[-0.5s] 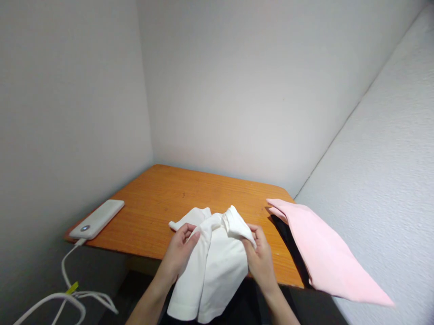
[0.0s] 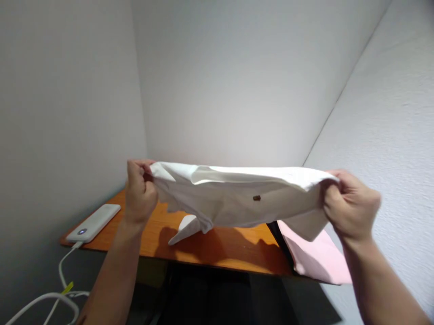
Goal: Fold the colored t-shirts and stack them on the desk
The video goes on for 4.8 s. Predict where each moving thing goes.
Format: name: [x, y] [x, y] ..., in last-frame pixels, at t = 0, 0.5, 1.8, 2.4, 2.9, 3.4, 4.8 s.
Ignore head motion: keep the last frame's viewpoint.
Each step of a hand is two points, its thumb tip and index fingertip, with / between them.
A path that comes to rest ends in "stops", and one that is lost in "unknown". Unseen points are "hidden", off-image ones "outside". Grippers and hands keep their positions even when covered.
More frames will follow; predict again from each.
white t-shirt: [237, 197] [263, 196] [201, 220] [191, 217] [198, 228] [201, 229] [181, 226]
left hand: [152, 179]/[150, 169] [123, 96]/[132, 71] [182, 186]/[181, 181] [262, 289]/[262, 250] [253, 262]/[254, 259] unknown
right hand: [328, 182]/[319, 181] [395, 112]/[394, 139] [223, 186]/[226, 182] [237, 189]/[242, 187] [242, 192]/[247, 192] [235, 174]/[236, 176] [175, 200]/[183, 190]

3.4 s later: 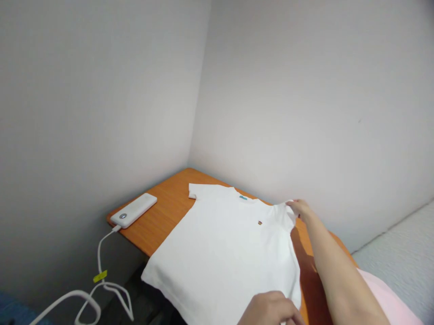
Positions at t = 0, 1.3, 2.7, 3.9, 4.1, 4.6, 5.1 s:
white t-shirt: [227, 253] [208, 245] [211, 248] [207, 241] [209, 236] [212, 229] [212, 234]
right hand: [284, 200]/[284, 203] [207, 209]/[216, 199] [203, 278]/[210, 246] [206, 175]/[206, 174] [227, 185]/[225, 185] [236, 191]/[237, 190] [241, 195]/[241, 190]

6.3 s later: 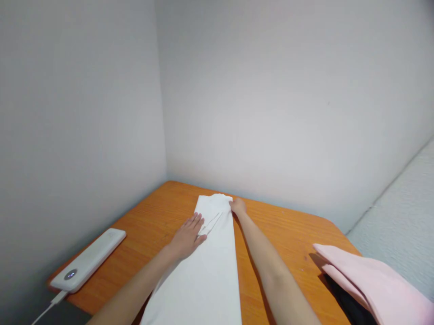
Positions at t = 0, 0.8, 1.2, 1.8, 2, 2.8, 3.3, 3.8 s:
white t-shirt: [207, 262] [207, 269] [206, 285] [205, 293] [207, 301] outside [217, 302] outside
left hand: [206, 236]/[204, 221] [198, 242]/[199, 229] [197, 243]/[198, 225] outside outside [146, 310]/[172, 301] [192, 288]/[180, 287] outside/[318, 292]
right hand: [230, 200]/[234, 203] [211, 215]/[212, 205] [200, 220]/[202, 208] outside outside outside [242, 324]/[252, 316] outside

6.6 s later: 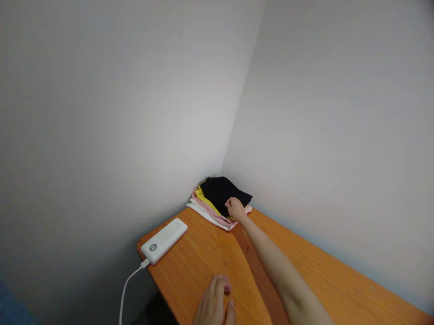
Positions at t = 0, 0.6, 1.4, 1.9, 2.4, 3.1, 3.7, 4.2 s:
black t-shirt with white logo: [226, 192] outside outside hidden hidden outside outside hidden
left hand: [228, 305]/[231, 294] outside unknown
right hand: [228, 203]/[227, 206] outside unknown

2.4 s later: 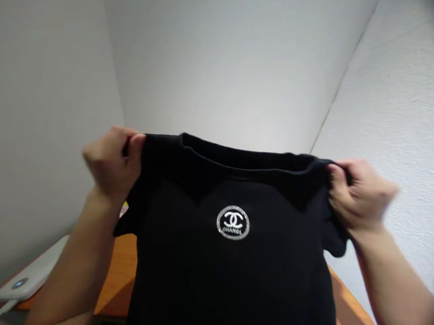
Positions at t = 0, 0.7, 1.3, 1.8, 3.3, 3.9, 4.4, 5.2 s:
black t-shirt with white logo: [232, 248] [212, 254] [211, 263] hidden [211, 262] [208, 266] [215, 264] [185, 265]
left hand: [140, 141]/[143, 142] [198, 206]/[195, 201] unknown
right hand: [330, 173]/[321, 172] [228, 209]/[232, 203] [228, 210]/[233, 203] unknown

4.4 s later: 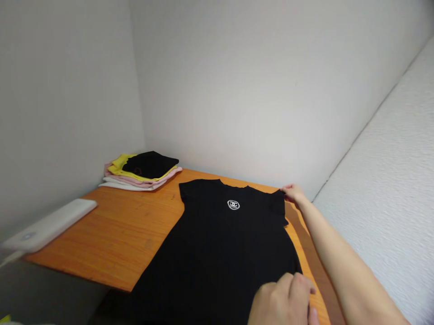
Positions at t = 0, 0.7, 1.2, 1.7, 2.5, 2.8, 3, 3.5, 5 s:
black t-shirt with white logo: [224, 253] [192, 247] [203, 251] [194, 244] [195, 228] [194, 235] [197, 244] [191, 233] [191, 263]
right hand: [278, 191]/[281, 192] [196, 172]/[199, 174] [190, 178]/[190, 177] [187, 194]/[197, 187] [191, 196]/[199, 186] [188, 199]/[199, 189] [178, 212]/[192, 202] [186, 220]/[189, 222] outside/[211, 313]

